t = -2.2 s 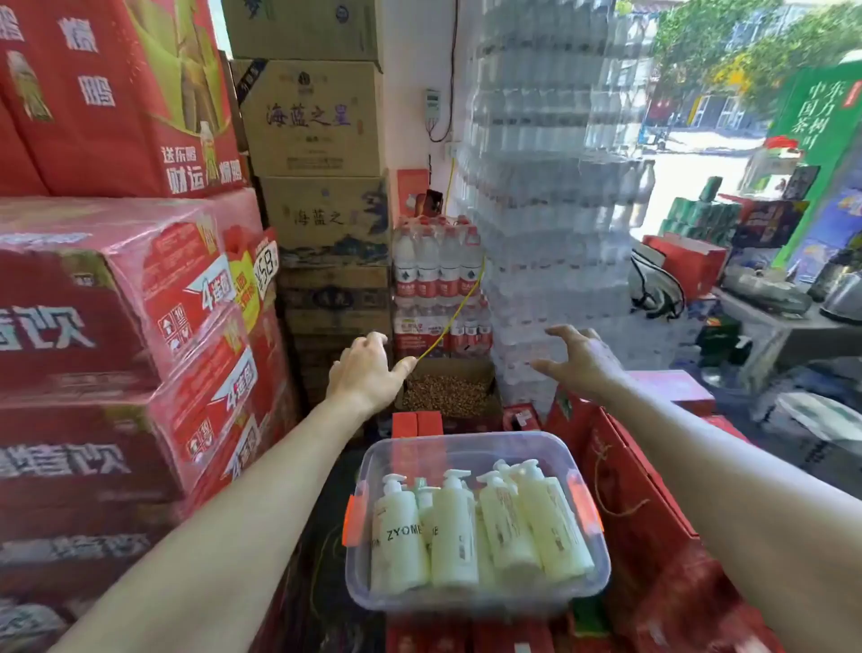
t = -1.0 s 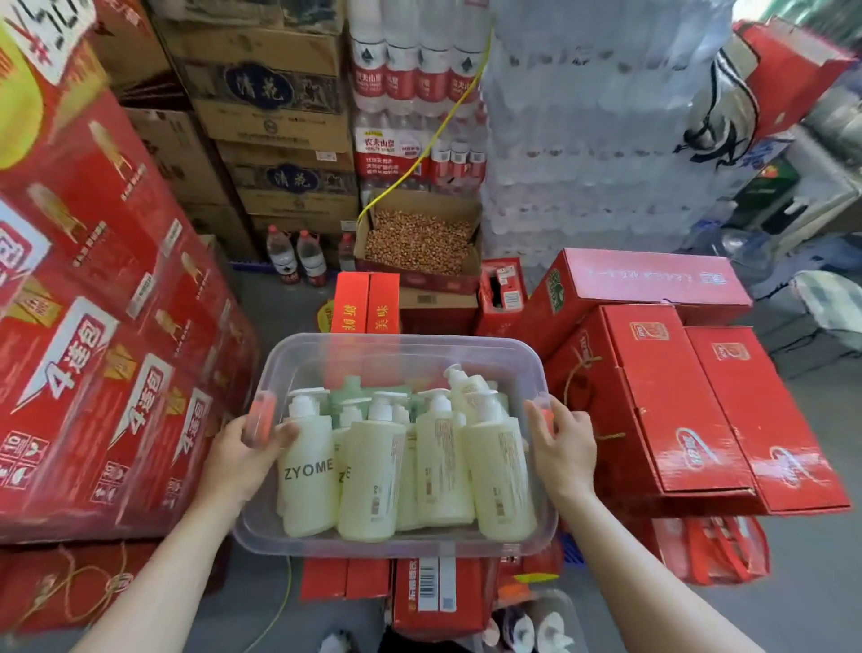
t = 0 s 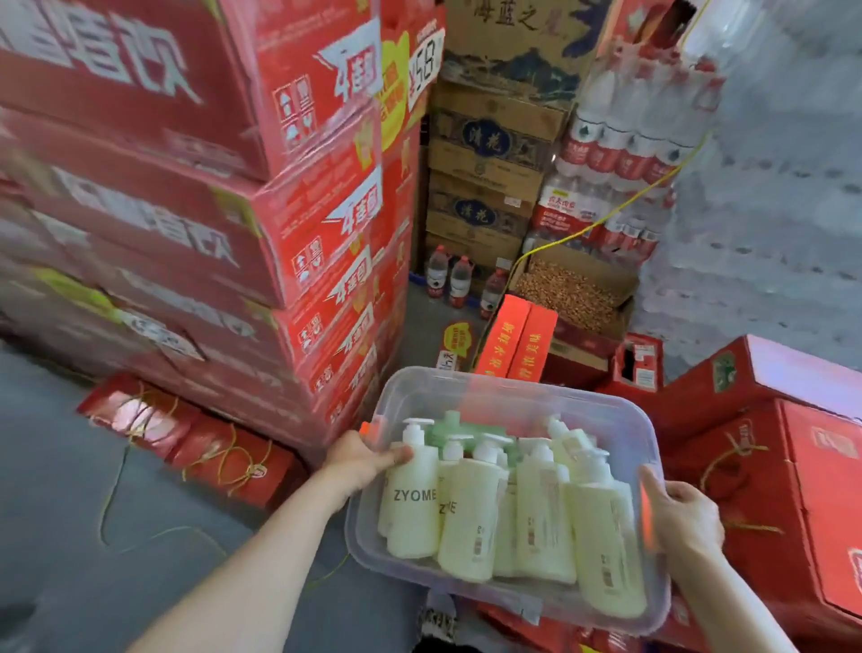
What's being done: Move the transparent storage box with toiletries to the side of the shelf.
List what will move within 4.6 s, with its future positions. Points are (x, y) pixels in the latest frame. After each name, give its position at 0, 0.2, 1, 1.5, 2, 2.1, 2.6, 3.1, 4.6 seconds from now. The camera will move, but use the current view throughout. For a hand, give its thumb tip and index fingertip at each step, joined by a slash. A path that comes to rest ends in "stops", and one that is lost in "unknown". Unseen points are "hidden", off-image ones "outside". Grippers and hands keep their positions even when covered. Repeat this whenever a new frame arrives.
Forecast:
clear storage box of cream bottles: (509, 498) (413, 562) outside outside outside outside outside outside outside
left hand: (418, 444)/(378, 447) (308, 518)/(277, 528) outside outside outside outside outside outside outside
right hand: (650, 466)/(643, 494) (545, 484)/(549, 512) (123, 476)/(141, 476) outside outside outside outside outside outside

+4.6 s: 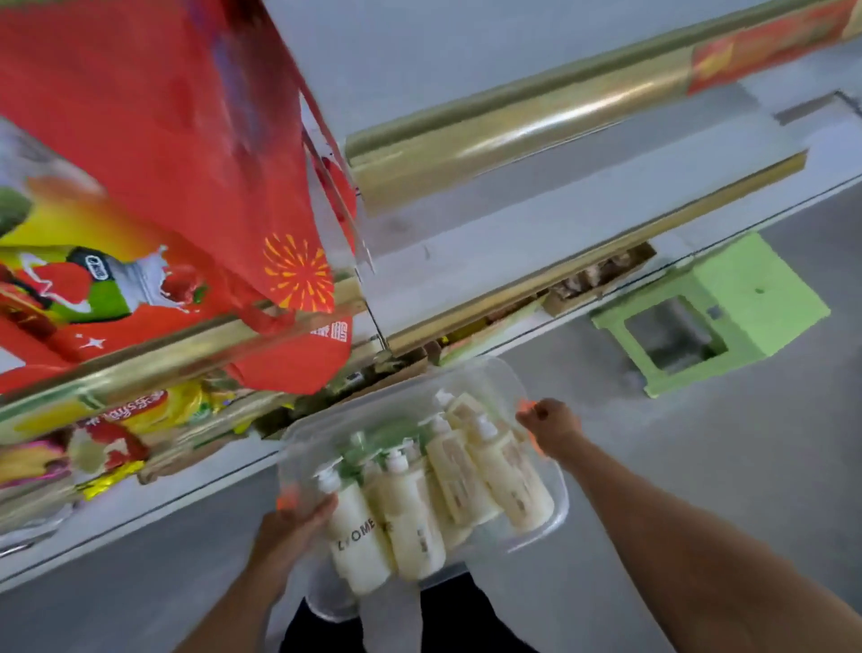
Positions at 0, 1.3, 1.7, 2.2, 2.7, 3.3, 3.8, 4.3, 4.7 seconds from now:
clear storage box of cream bottles: (420, 485) (428, 444) (408, 481) (408, 481) hidden hidden hidden hidden hidden
left hand: (341, 501)/(318, 525) (359, 481)/(333, 493) (227, 569)/(172, 559) unknown
right hand: (519, 416)/(532, 427) (505, 376)/(520, 386) (384, 401)/(402, 382) outside unknown

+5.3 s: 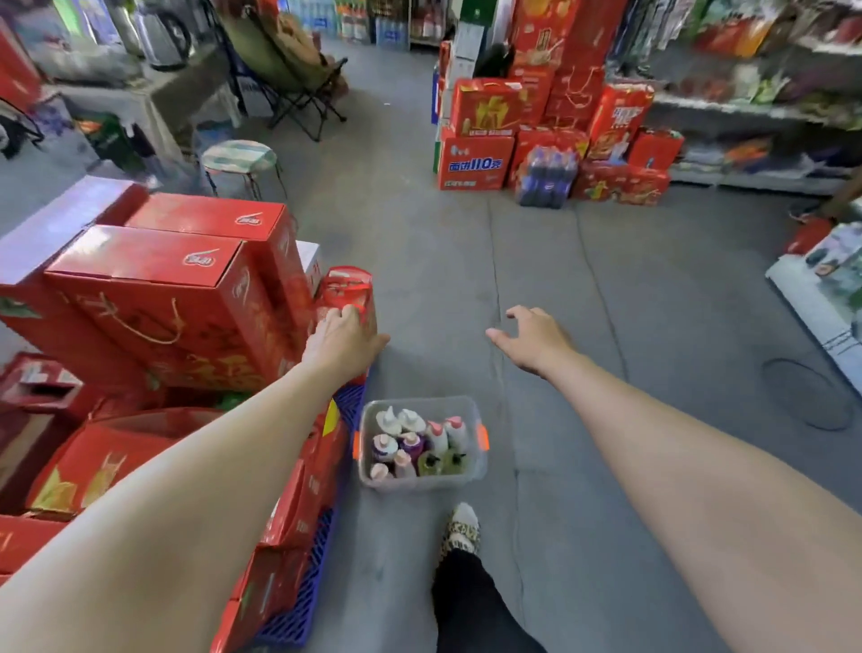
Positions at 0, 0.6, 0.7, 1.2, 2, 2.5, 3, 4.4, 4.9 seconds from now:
clear storage box of assorted bottles: (420, 443) (420, 445) (420, 455) (419, 495) (432, 502) (475, 505) (463, 591) outside outside
left hand: (387, 334)/(350, 320) (381, 387)/(366, 396) (380, 399)/(366, 410) (377, 426)/(365, 438) (397, 419)/(378, 430) (460, 390)/(427, 390) (528, 480)/(506, 457) unknown
right hand: (488, 329)/(509, 316) (466, 369)/(474, 377) (468, 389)/(473, 397) (471, 425)/(478, 428) (505, 431)/(507, 434) (586, 473)/(586, 482) outside unknown

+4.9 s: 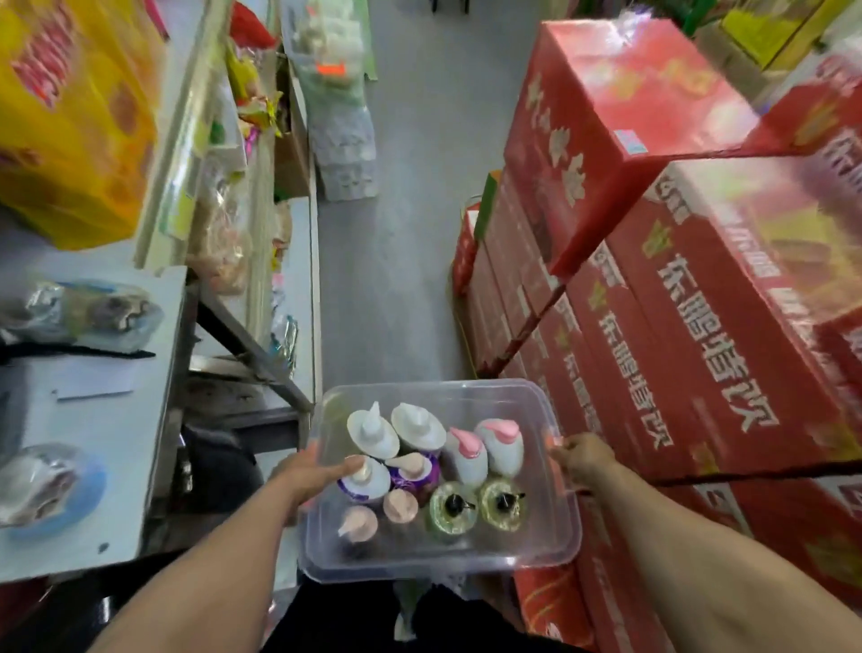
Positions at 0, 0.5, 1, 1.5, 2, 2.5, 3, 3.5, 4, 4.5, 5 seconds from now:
clear storage box of assorted bottles: (439, 479) (411, 325) (388, 210) (402, 127) (440, 66) (451, 23) outside outside outside outside outside
left hand: (370, 456)/(335, 446) (349, 278)/(327, 287) (337, 151)/(304, 179) (351, 59)/(325, 93) outside/(387, 31) outside outside outside outside outside outside
right hand: (545, 449)/(562, 469) (500, 289)/(513, 293) (460, 165)/(470, 169) (460, 89)/(468, 99) (495, 34)/(499, 39) outside outside outside outside outside outside

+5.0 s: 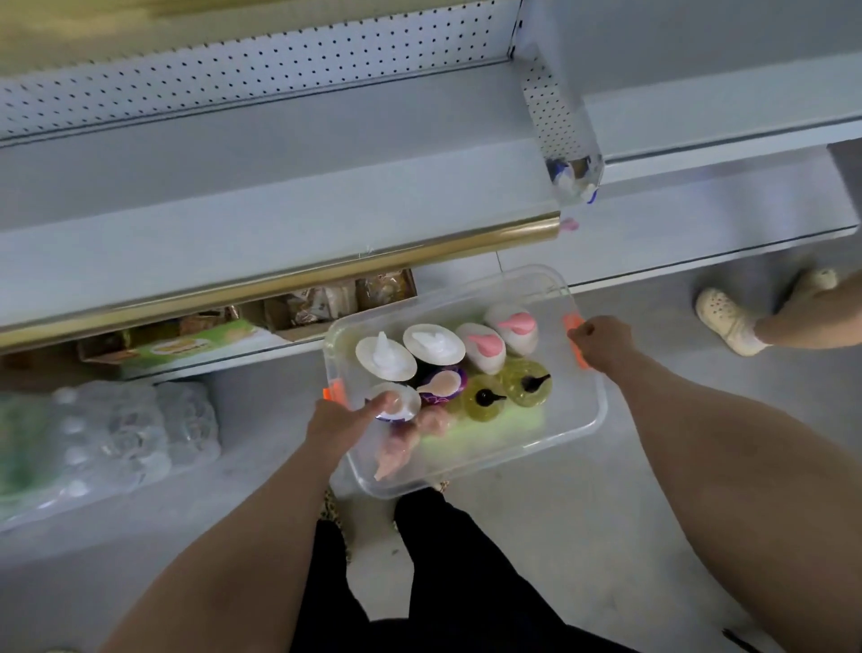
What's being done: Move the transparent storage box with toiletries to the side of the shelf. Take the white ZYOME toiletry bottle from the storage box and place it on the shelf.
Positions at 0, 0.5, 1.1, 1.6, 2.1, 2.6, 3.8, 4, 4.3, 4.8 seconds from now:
clear storage box of assorted bottles: (465, 381) (465, 379) (303, 397) stops
left hand: (392, 390)/(340, 417) (382, 400)/(343, 414) outside unknown
right hand: (572, 330)/(577, 351) (553, 341)/(576, 342) outside unknown

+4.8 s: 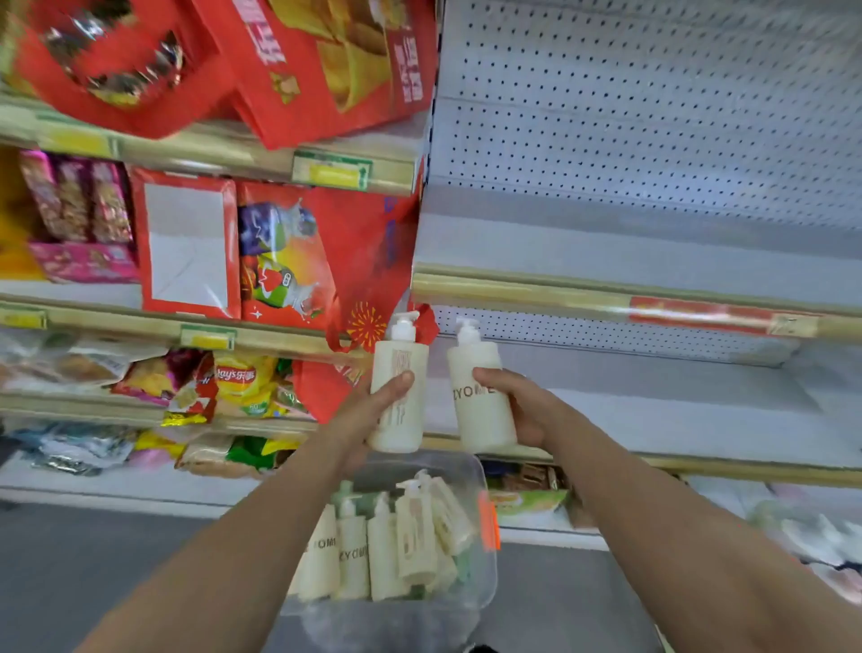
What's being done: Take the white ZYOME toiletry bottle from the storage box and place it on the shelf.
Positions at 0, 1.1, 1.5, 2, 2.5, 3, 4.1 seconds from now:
white ZYOME pump bottle: (480, 390) (589, 184) (549, 186) (512, 163) (513, 144) (513, 144) (476, 175)
white ZYOME pump bottle: (399, 390) (500, 224) (485, 223) (477, 224) (490, 210) (537, 196) (517, 185)
left hand: (415, 376)/(405, 368) (528, 226)/(501, 219) (501, 223)/(486, 218) (498, 226)/(467, 226) (510, 214)/(476, 206) (562, 204)/(525, 185) (494, 165)/(465, 148)
right hand: (471, 380)/(462, 383) (563, 185)/(553, 176) (520, 197)/(525, 181) (474, 182)/(487, 163) (493, 156)/(496, 171) (536, 177)/(534, 178) (516, 186)/(528, 155)

